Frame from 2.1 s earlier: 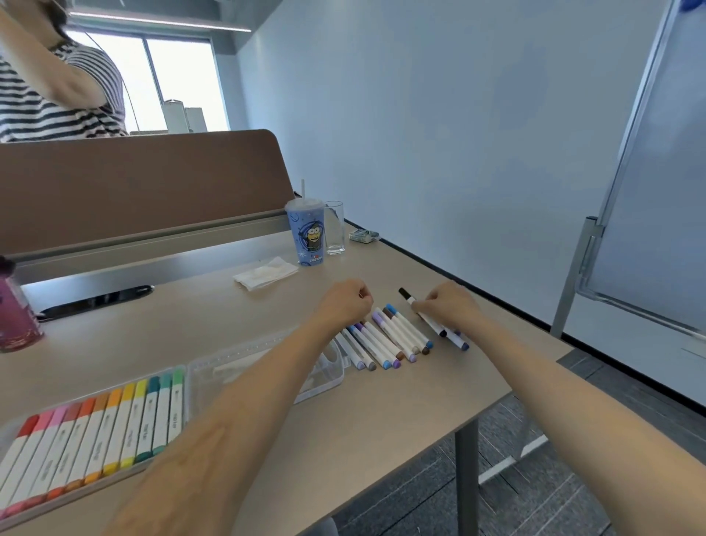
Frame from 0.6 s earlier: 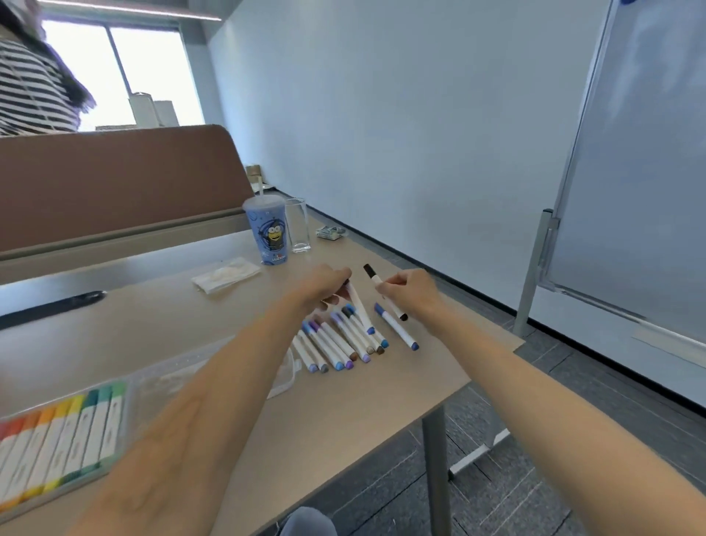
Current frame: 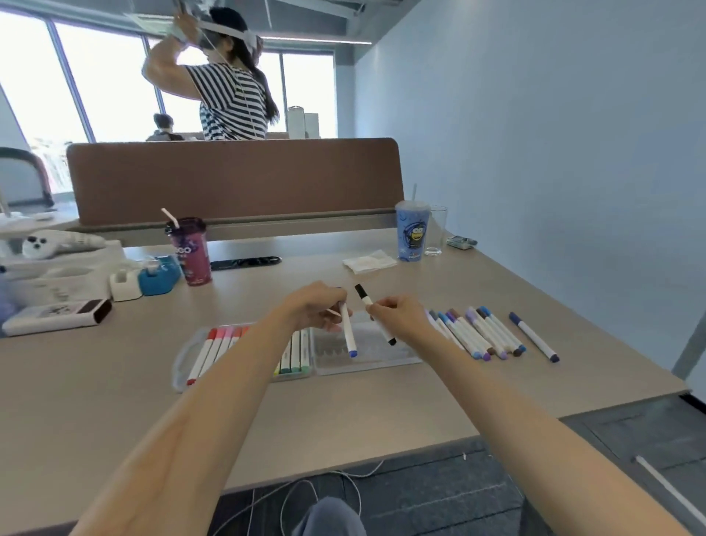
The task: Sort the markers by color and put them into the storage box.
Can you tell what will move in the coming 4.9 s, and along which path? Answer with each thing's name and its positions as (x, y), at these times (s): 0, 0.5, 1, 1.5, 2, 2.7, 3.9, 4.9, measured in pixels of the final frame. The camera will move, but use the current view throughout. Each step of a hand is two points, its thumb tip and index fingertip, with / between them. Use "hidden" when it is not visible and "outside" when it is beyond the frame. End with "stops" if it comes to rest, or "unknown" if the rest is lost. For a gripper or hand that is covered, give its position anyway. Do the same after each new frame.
black-capped marker: (375, 314) (352, 327) (324, 336) (318, 340) stops
royal blue marker: (347, 329) (320, 324) (301, 326) (293, 332) (295, 333) (329, 334) (328, 345) (328, 344)
left hand: (341, 302)/(345, 306) (323, 302)/(322, 311) (302, 299)/(301, 312) (294, 302)/(294, 318) (298, 303)/(296, 318) (330, 307)/(323, 321) (332, 324)/(321, 325) (434, 308)/(439, 311)
right hand: (371, 306)/(373, 319) (351, 320)/(350, 326) (323, 331)/(327, 335) (317, 334)/(325, 346) (319, 339)/(332, 343) (358, 321)/(359, 314) (356, 324)/(354, 318) (491, 311)/(484, 304)

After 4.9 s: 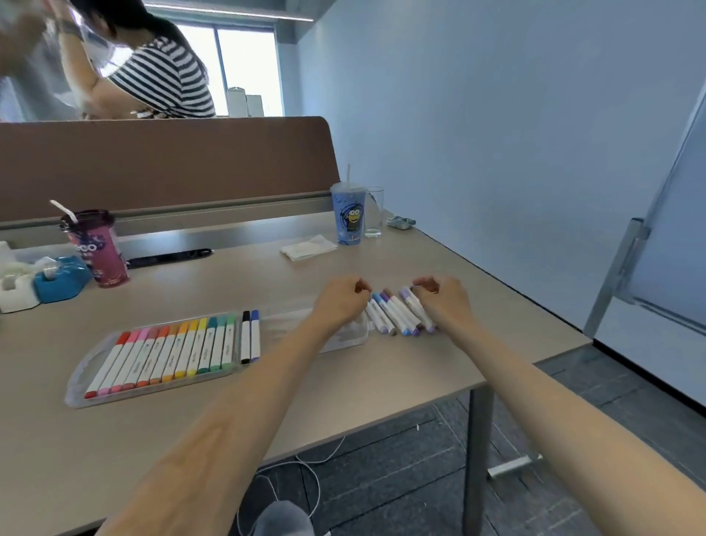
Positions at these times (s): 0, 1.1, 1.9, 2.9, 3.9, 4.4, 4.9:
navy blue marker: hidden (489, 295) (502, 299) (269, 318) (255, 331) (261, 329) (263, 327)
bright blue marker: (434, 305) (434, 305) (436, 314) (229, 302) (219, 312) stops
left hand: (363, 289)/(369, 292) (432, 288)/(434, 292) (438, 296)/(424, 292) (230, 294)/(238, 303) (222, 302)/(225, 305) stops
right hand: (418, 287)/(412, 282) (483, 286)/(481, 291) (496, 289)/(494, 294) (270, 310)/(273, 317) (255, 321)/(261, 330) (261, 320)/(268, 331) (272, 320)/(276, 329)

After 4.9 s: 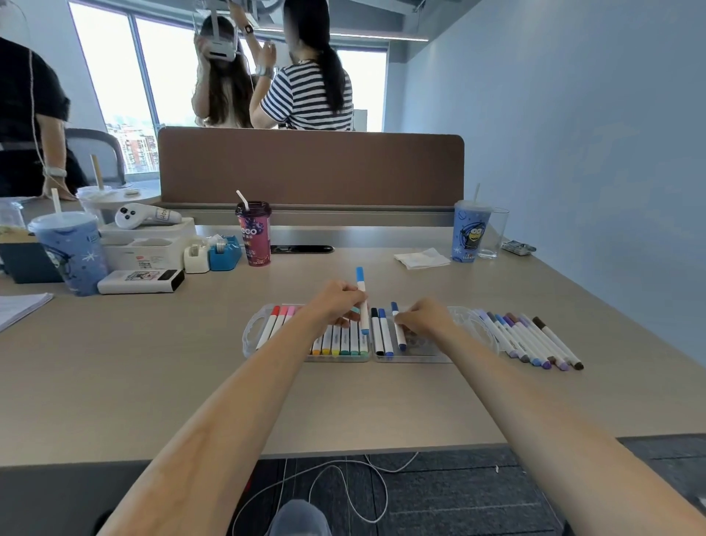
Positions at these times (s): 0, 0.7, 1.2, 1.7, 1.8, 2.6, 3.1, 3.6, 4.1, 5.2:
bright blue marker: (362, 301) (365, 301) (386, 305) (403, 323) (404, 324) (405, 333) stops
light blue marker: hidden hidden hidden hidden hidden hidden hidden (520, 343) (524, 343) (586, 324)
left hand: (366, 292)/(364, 297) (369, 292)/(368, 297) (387, 298)/(385, 303) (401, 314)/(394, 321) (402, 315)/(391, 322) (412, 326)/(394, 324) (437, 308)/(434, 308) (496, 315)/(498, 318) (487, 303)/(485, 308) (500, 320)/(498, 322)
right hand: (402, 321)/(408, 330) (392, 325)/(403, 332) (403, 309)/(413, 322) (446, 312)/(443, 307) (445, 311)/(443, 308) (444, 316)/(441, 311) (492, 310)/(484, 305) (568, 330)/(562, 325) (528, 339)/(525, 343) (587, 324)/(588, 342)

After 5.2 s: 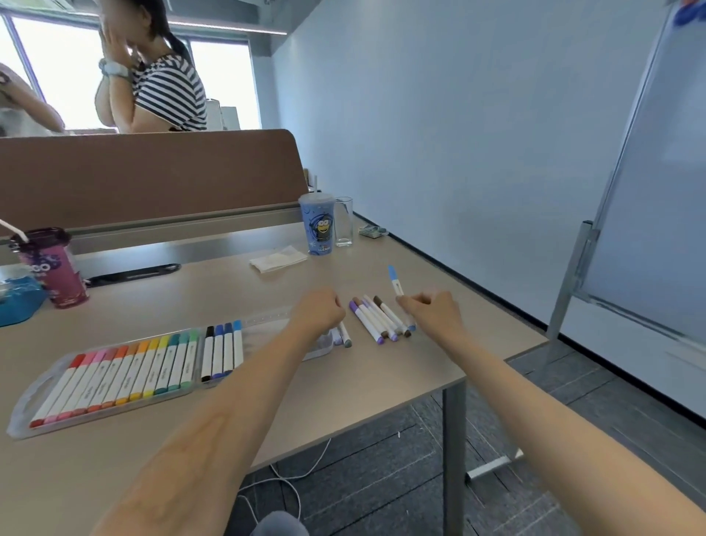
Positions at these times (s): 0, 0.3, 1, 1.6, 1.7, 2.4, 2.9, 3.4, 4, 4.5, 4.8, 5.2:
light blue marker: (400, 296) (409, 294) (404, 301) (405, 299) (404, 299) (399, 295) (413, 297) (357, 293) (247, 332) (252, 340) stops
purple marker: (366, 322) (366, 322) (366, 322) (366, 322) (366, 322) (366, 322) (368, 326) (306, 303) (209, 329) (194, 329) (191, 331) (210, 328)
left hand: (336, 309)/(337, 311) (352, 300)/(346, 304) (360, 305)/(353, 307) (337, 302)/(329, 299) (335, 303)/(328, 301) (354, 298)/(347, 299) (371, 306)/(354, 303) (308, 282)/(300, 297) (216, 318)/(217, 327) (205, 316)/(206, 323) (204, 317)/(203, 323) (219, 322)/(220, 325)
right hand: (398, 296)/(402, 312) (408, 292)/(409, 304) (403, 296)/(408, 312) (405, 295)/(410, 311) (405, 295)/(408, 312) (399, 292)/(405, 308) (412, 293)/(415, 305) (355, 289)/(368, 308) (245, 329)/(258, 342) (250, 341)/(259, 343) (253, 342)/(265, 340) (254, 339)/(261, 347)

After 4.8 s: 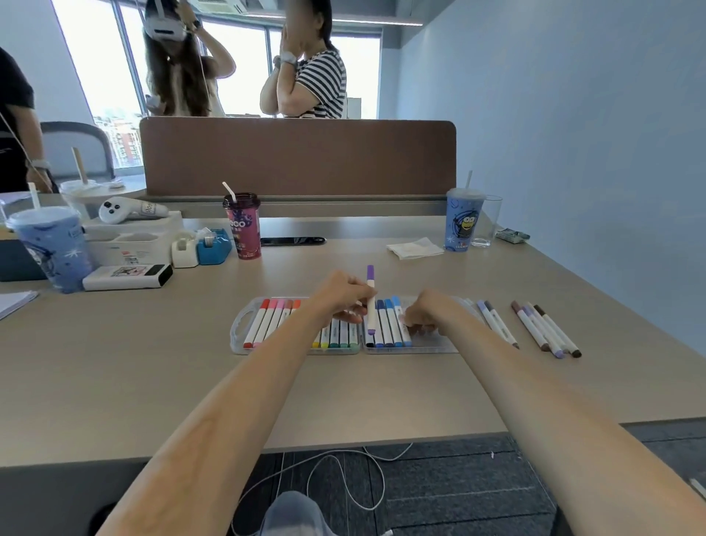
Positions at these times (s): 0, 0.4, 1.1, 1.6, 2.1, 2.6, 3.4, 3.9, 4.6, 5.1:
light blue marker: (403, 322) (401, 319) (398, 316) (397, 315) (392, 307) (385, 317) stops
purple marker: (371, 300) (386, 301) (374, 300) (367, 298) (363, 296) (367, 294) (360, 287) (363, 282) (361, 284) (360, 288)
clear plastic marker case: (363, 325) (363, 325) (363, 325) (363, 325) (356, 315) (344, 317) stops
left hand: (375, 290)/(373, 295) (389, 297)/(385, 300) (377, 289)/(375, 296) (370, 287)/(368, 294) (366, 289)/(364, 296) (369, 283)/(367, 289) (363, 276)/(362, 284) (364, 270)/(362, 277) (362, 271)/(361, 279) (362, 277)/(360, 284)
right hand: (407, 323)/(415, 323) (407, 320)/(414, 329) (400, 307)/(406, 313) (396, 305)/(402, 310) (380, 290)/(394, 302) (385, 300)/(399, 300) (387, 298)/(398, 305) (390, 296)/(393, 302) (385, 298)/(393, 300) (378, 299)/(399, 296)

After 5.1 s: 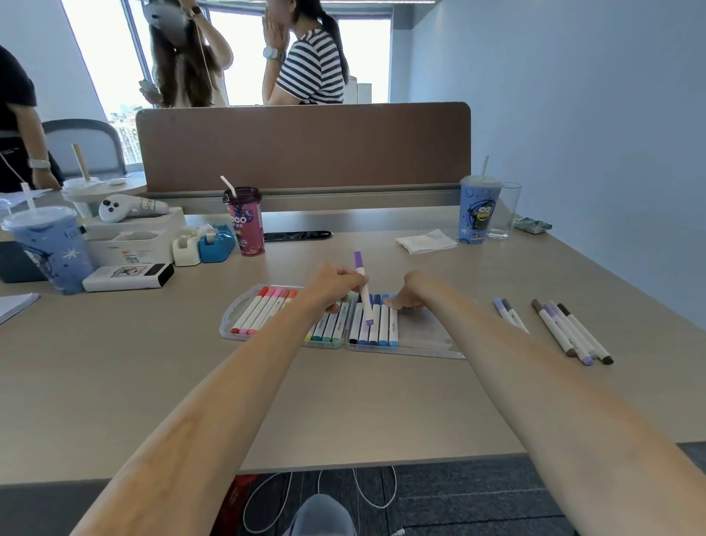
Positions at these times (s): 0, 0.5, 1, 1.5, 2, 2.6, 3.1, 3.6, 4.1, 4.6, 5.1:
purple marker: (364, 288) (402, 307) (404, 321) stops
pale periwinkle marker: (504, 313) (504, 313) (504, 313) (504, 313) (507, 319) (511, 327) (519, 303) (477, 300) (403, 293) (379, 294) (371, 294)
lilac marker: (568, 334) (568, 334) (568, 334) (568, 334) (568, 334) (568, 334) (568, 334) (569, 333) (458, 295) (412, 310) (411, 322)
left hand: (366, 276)/(365, 283) (403, 295)/(395, 306) (400, 312)/(389, 311) (405, 313)/(384, 310) (457, 310)/(451, 304) (514, 312)/(500, 311) (537, 293)/(513, 309) (480, 291)/(481, 309) (405, 282)/(407, 297) (382, 286)/(383, 296) (373, 286)/(374, 294)
right hand: (384, 298)/(407, 294) (434, 293)/(438, 289) (434, 296)/(441, 280) (434, 303)/(442, 285) (502, 305)/(498, 295) (581, 310)/(580, 319) (597, 322)/(588, 333) (566, 309)/(576, 326) (454, 292)/(476, 305) (410, 303)/(414, 312) (403, 316)/(426, 312)

